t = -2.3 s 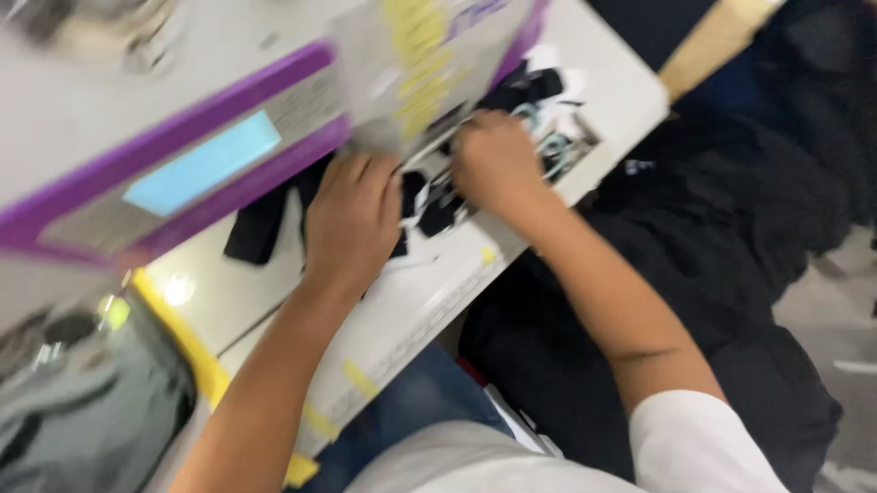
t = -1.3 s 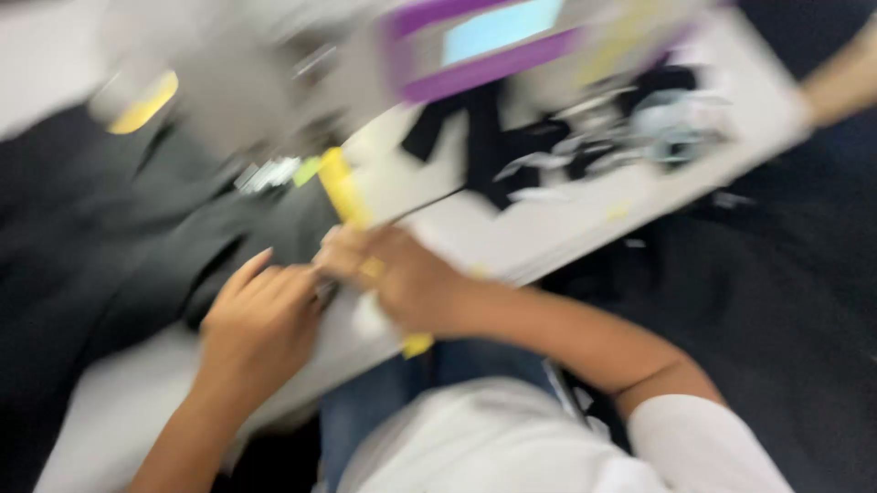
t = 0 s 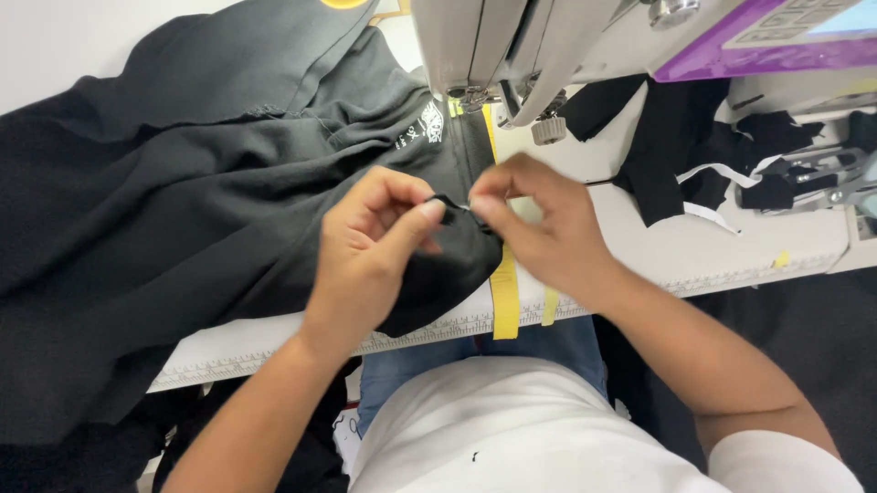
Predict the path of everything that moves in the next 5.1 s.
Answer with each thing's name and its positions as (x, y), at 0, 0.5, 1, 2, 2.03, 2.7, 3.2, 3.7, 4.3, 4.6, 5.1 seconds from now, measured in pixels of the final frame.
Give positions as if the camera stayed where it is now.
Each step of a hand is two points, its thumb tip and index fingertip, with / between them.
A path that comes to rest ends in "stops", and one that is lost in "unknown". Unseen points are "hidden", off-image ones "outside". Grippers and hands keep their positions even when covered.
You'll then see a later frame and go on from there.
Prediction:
narrow black label with white lettering: (449, 205) (421, 183) (421, 180) (425, 188) (424, 188) (441, 213) (439, 245) (462, 245) (460, 256) (453, 255) (435, 162)
left hand: (438, 204)/(427, 208) (414, 184)/(404, 194) (409, 185)/(404, 189) (412, 183)/(408, 180) (411, 183)/(407, 180) (429, 214)/(422, 211) (427, 235)/(423, 234) (437, 250)/(440, 241) (449, 256)/(450, 251) (453, 262)/(449, 250) (424, 173)/(424, 181)
right hand: (480, 194)/(479, 197) (442, 140)/(457, 131) (517, 138)/(533, 140) (473, 133)/(481, 129) (472, 130)/(483, 129) (451, 225)/(445, 191) (459, 252)/(460, 261) (497, 239)/(486, 224) (486, 260)/(478, 253) (485, 257)/(479, 261) (490, 178)/(494, 183)

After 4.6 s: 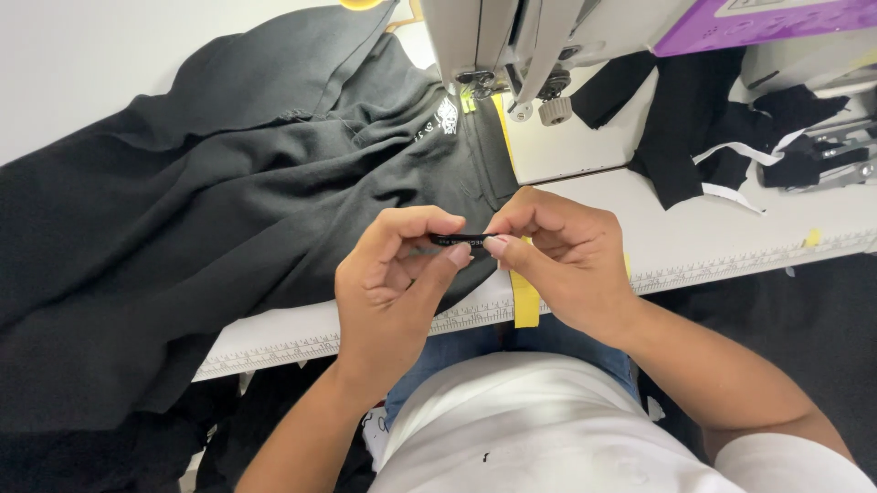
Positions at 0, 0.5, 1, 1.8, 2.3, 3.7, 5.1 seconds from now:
black shirt with white neck print: (247, 212) (247, 212) (276, 192) (290, 192) (283, 187) (284, 192) (289, 195)
narrow black label with white lettering: (460, 240) (442, 155) (457, 150) (475, 144) (473, 140) hidden (468, 151)
left hand: (461, 245)/(457, 233) (432, 166)/(432, 173) (428, 131)/(423, 150) (438, 135)/(439, 148) (442, 127)/(441, 145) (455, 149)/(443, 138) (438, 152)/(435, 162)
right hand: (491, 241)/(485, 245) (496, 170)/(500, 175) (487, 154)/(496, 152) (496, 139)/(498, 148) (495, 137)/(500, 148) (485, 142)/(503, 146) (498, 138)/(506, 149)

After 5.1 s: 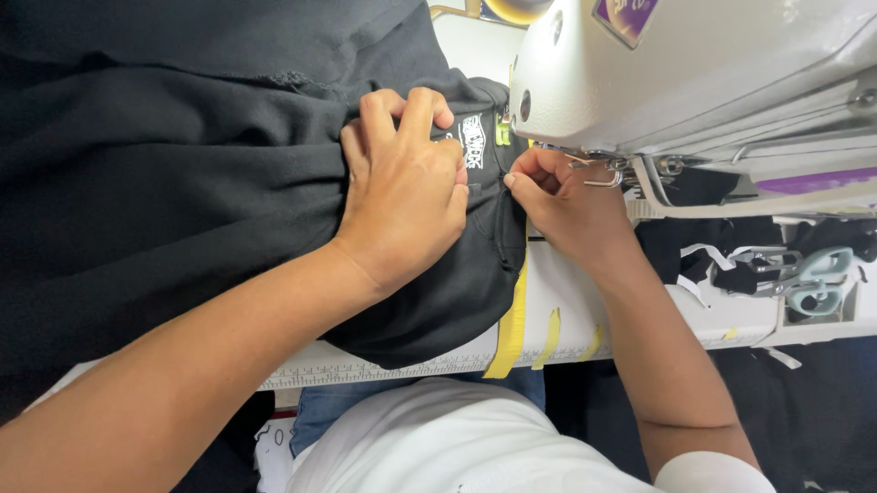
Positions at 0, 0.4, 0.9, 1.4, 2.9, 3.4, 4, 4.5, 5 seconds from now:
black shirt with white neck print: (240, 178) (242, 181) (245, 171) (240, 170) (243, 173) (242, 170) (245, 174) (236, 194) (302, 192)
narrow black label with white lettering: (482, 189) (507, 184) (515, 178) (507, 180) hidden hidden hidden hidden hidden
left hand: (455, 184)/(448, 194) (489, 163)/(472, 183) (494, 166)/(481, 182) (490, 158)/(471, 175) (490, 172)/(477, 179) (478, 191)/(473, 202) (482, 218)/(489, 195) (493, 243)/(500, 185) (492, 167)/(477, 163)
right hand: (512, 182)/(518, 196) (515, 183)/(518, 196) (518, 185)/(518, 195) (513, 182)/(517, 195) (523, 207)/(519, 187) (520, 181)/(522, 194) (532, 184)/(533, 195) (531, 225)/(523, 200) (611, 355)/(606, 334)

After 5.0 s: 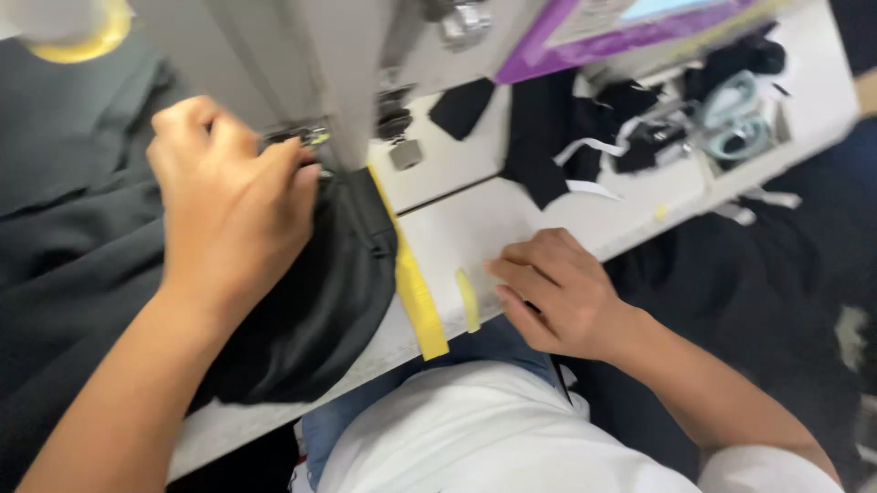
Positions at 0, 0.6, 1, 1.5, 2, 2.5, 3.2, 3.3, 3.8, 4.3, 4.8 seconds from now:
black shirt with white neck print: (96, 274) (87, 288) (112, 284) (111, 278) (94, 287) (123, 256) (62, 325) (62, 325) (62, 325) (62, 325) (103, 286)
narrow black label with white lettering: hidden hidden (348, 170) hidden hidden hidden (331, 190) stops
small black fabric swatch: hidden hidden hidden hidden hidden hidden hidden hidden hidden (239, 279) (328, 185)
left hand: (310, 163)/(293, 166) (309, 170)/(309, 185) (309, 156)/(318, 178) (311, 166)/(325, 180) (312, 165)/(301, 164) (321, 219)/(344, 183) (210, 251)/(232, 215) (224, 283)/(246, 244) (327, 332)/(347, 291) (268, 300)/(233, 245) (303, 214)/(307, 216)
right hand: (500, 289)/(491, 269) (353, 179)/(369, 173) (368, 158)/(378, 169) (368, 156)/(375, 171) (368, 185)/(338, 169) (484, 243)/(469, 215) (742, 115)/(735, 120) (767, 122)/(768, 108) (744, 139)/(739, 136) (379, 225)/(375, 211) (375, 171)/(382, 177)

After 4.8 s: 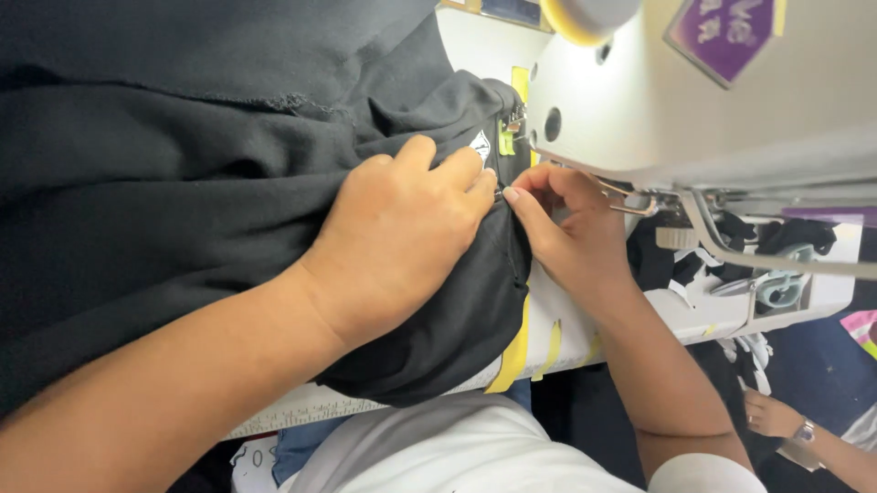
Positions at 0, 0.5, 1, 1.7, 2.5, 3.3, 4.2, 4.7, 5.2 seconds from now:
black shirt with white neck print: (240, 205) (242, 202) (242, 195) (241, 191) (277, 235) (275, 266) (250, 164) (247, 173) (234, 159)
small black fabric swatch: (496, 194) (492, 194) (493, 189) (494, 186) (540, 327) hidden hidden hidden hidden
left hand: (453, 209)/(459, 214) (442, 208)/(453, 212) (459, 198)/(460, 207) (470, 201)/(472, 197) (539, 360)/(528, 301) (489, 319)/(497, 290) (482, 171)/(480, 182) (485, 177)/(479, 178) (472, 198)/(499, 171)
right hand: (514, 192)/(521, 201) (515, 194)/(518, 209) (515, 195)/(520, 211) (516, 195)/(521, 210) (594, 360)/(559, 301) (772, 259)/(812, 243) (539, 256)/(508, 243) (545, 258)/(511, 238) (541, 218)/(505, 193)

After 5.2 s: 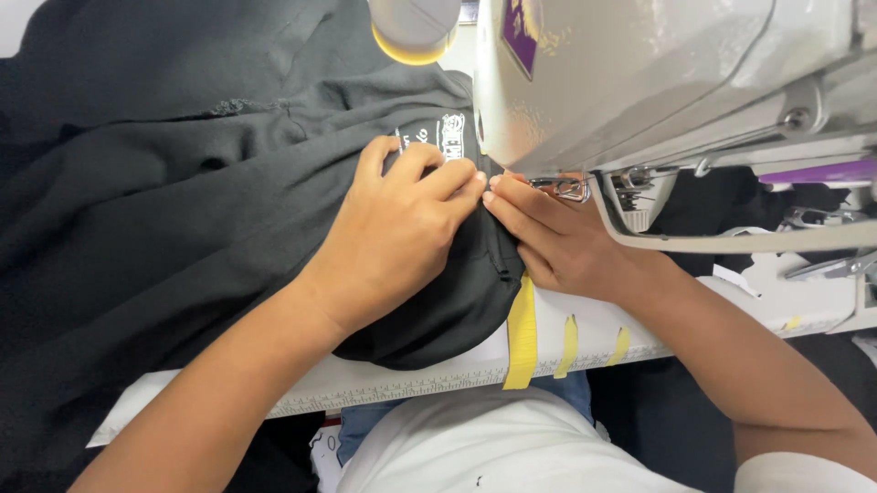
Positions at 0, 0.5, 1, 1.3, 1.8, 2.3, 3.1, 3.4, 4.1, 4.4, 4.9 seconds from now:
black shirt with white neck print: (206, 212) (204, 214) (201, 234) (208, 231) (205, 228) (202, 226) (204, 219) (208, 215) (210, 215) (209, 213) (213, 223)
left hand: (449, 211)/(474, 182) (386, 215)/(403, 188) (451, 212)/(451, 232) (473, 195)/(462, 199) (460, 226)/(482, 206) (461, 195)/(446, 200) (453, 183)/(447, 184) (452, 187)/(453, 193) (455, 195)/(450, 211) (460, 185)/(455, 197) (457, 186)/(457, 201)
right hand: (533, 222)/(492, 201) (528, 230)/(489, 202) (536, 225)/(492, 201) (530, 242)/(495, 218) (528, 233)/(493, 211) (532, 229)/(489, 212) (519, 244)/(488, 215) (518, 245)/(484, 213) (518, 241)/(485, 209) (524, 243)/(491, 209) (529, 239)/(495, 213)

